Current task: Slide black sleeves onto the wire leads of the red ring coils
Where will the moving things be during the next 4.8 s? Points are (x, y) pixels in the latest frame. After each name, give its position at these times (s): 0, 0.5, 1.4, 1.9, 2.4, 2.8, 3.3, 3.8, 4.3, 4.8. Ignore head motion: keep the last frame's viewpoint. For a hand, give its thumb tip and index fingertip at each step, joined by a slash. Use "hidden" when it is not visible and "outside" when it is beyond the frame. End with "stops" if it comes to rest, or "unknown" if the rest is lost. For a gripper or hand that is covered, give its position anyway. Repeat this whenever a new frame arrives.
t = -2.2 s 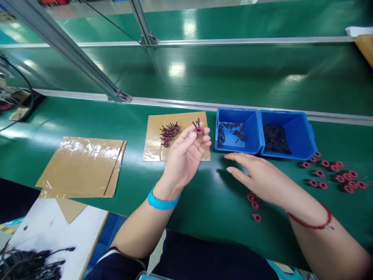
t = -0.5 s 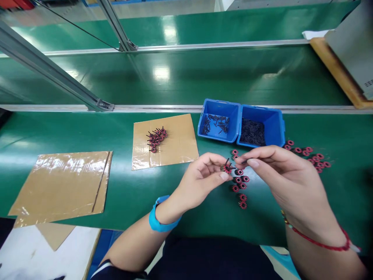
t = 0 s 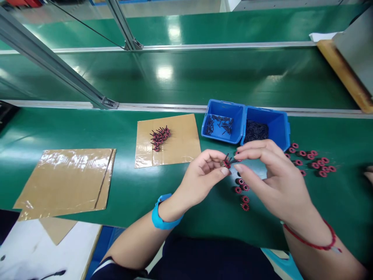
red ring coil with wire leads: (227, 165) (214, 152) (178, 142) stops
red ring coil with wire leads: (238, 190) (238, 190) (238, 190) (235, 170) stops
left hand: (232, 169)/(227, 160) (217, 156)/(217, 149) (233, 194)/(233, 184) (238, 177)/(237, 170) (236, 173)/(239, 168) (239, 178)/(238, 171) (240, 178)/(237, 172) (240, 178)/(238, 171) (237, 174)/(236, 170) (238, 175)/(237, 169)
right hand: (238, 164)/(236, 162) (256, 140)/(254, 132) (258, 128)/(254, 130) (248, 156)/(244, 158) (240, 165)/(237, 168) (252, 165)/(250, 166) (249, 166)/(248, 168) (246, 169)/(244, 173) (246, 166)/(241, 165) (241, 166)/(237, 169)

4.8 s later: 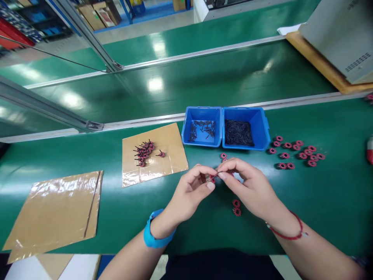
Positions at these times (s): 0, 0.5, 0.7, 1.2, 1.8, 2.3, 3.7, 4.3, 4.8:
red ring coil with wire leads: (211, 179) (212, 177) (211, 177) (214, 181) (210, 180) (213, 182) (209, 172) stops
left hand: (216, 183)/(217, 175) (212, 178)/(214, 171) (214, 179)/(213, 170) (216, 185)/(214, 170) (217, 185)/(214, 170) (219, 186)/(216, 173) (208, 171)/(208, 166) (213, 174)/(209, 170) (214, 174)/(209, 171)
right hand: (220, 172)/(217, 175) (221, 175)/(213, 175) (223, 167)/(216, 167) (218, 176)/(218, 182) (220, 178)/(216, 176) (218, 181)/(217, 180) (218, 174)/(217, 167) (223, 170)/(222, 169) (232, 167)/(232, 171)

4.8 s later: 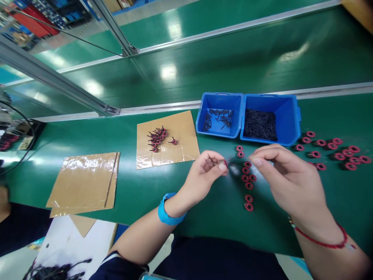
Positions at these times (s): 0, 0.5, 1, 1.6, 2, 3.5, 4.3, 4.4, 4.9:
red ring coil with wire leads: (224, 164) (226, 167) (205, 149) (204, 149) (213, 157) (226, 168) (223, 165) stops
thin black sleeve: hidden hidden hidden hidden (228, 129) (228, 161) (223, 158) (220, 156) hidden
thin black sleeve: hidden hidden hidden hidden hidden hidden (231, 159) (226, 154) (224, 153)
left hand: (229, 165)/(223, 162) (229, 165)/(226, 163) (205, 147)/(206, 148) (203, 146)/(205, 149) (211, 153)/(212, 154) (222, 165)/(225, 166) (220, 163)/(225, 161) (219, 162)/(224, 158) (222, 164)/(220, 159)
right hand: (251, 160)/(250, 164) (236, 168)/(234, 173) (221, 125)/(219, 125) (220, 119)/(222, 122) (227, 121)/(231, 125) (244, 152)/(245, 150) (241, 156)/(238, 154) (244, 154)/(241, 152) (243, 157)/(241, 153)

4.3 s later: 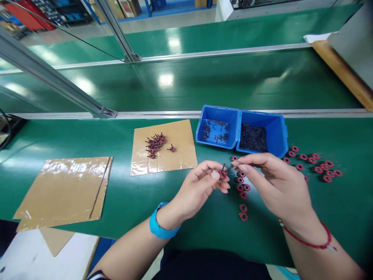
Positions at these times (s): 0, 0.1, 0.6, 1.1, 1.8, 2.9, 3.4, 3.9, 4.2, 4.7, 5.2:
red ring coil with wire leads: (223, 174) (222, 172) (222, 172) (221, 171) (219, 171) (164, 154) stops
red ring coil with wire leads: (240, 187) (240, 187) (240, 187) (240, 187) (240, 187) (240, 187) (240, 187) (240, 187) (240, 187) (230, 171) (232, 178)
thin black sleeve: (230, 168) (226, 164) (224, 163) (223, 162) hidden hidden hidden hidden hidden hidden hidden
right hand: (239, 166)/(236, 164) (242, 165)/(239, 162) (242, 168)/(241, 163) (240, 171)/(237, 157) (233, 162)/(227, 155) (263, 137)/(262, 128) (262, 139)/(262, 131) (237, 135)/(239, 135) (245, 133)/(240, 137) (246, 152)/(246, 156) (241, 170)/(240, 176)

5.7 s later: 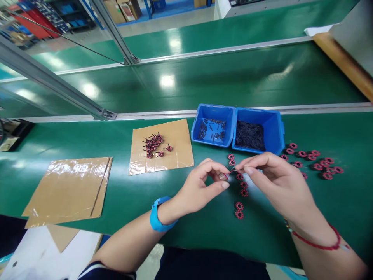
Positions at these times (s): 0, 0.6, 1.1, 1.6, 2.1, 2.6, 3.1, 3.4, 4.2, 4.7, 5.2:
red ring coil with wire leads: (223, 177) (224, 178) (224, 177) (222, 176) (220, 174) (223, 174) (220, 170) (222, 172) (226, 174) (223, 175) (187, 144)
left hand: (229, 184)/(229, 175) (231, 185)/(230, 176) (230, 185)/(230, 176) (229, 183)/(231, 173) (228, 179)/(227, 171) (225, 182)/(223, 162) (224, 176)/(219, 160) (225, 177)/(220, 166) (225, 173)/(230, 173) (219, 170)/(229, 174) (186, 142)/(190, 142)
right hand: (244, 167)/(246, 170) (242, 167)/(243, 171) (239, 167)/(240, 171) (235, 171)/(234, 173) (232, 172)/(226, 171) (230, 174)/(226, 172) (235, 171)/(233, 166) (236, 171)/(234, 177) (236, 168)/(231, 165) (236, 164)/(235, 169) (214, 130)/(217, 135)

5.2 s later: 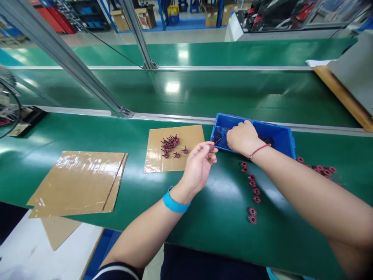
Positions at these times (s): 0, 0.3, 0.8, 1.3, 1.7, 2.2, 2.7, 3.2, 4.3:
red ring coil with wire leads: (211, 146) (214, 148) (222, 156) (236, 167) (239, 170) (240, 171) (240, 171) (241, 168) (220, 149)
thin black sleeve: hidden hidden (237, 137) (246, 162) (249, 165) (248, 167) (247, 167) (242, 161) (214, 147)
left hand: (210, 144)/(213, 145) (212, 146)/(215, 146) (222, 154)/(224, 153) (236, 165)/(240, 166) (238, 166)/(244, 168) (237, 166)/(245, 168) (237, 166)/(245, 168) (242, 169)/(240, 164) (221, 152)/(220, 147)
right hand: (229, 137)/(230, 143) (235, 143)/(236, 148) (243, 140)/(242, 140) (256, 156)/(256, 155) (260, 158)/(260, 160) (257, 158)/(257, 160) (256, 159)/(256, 161) (261, 159)/(262, 159) (236, 143)/(234, 146)

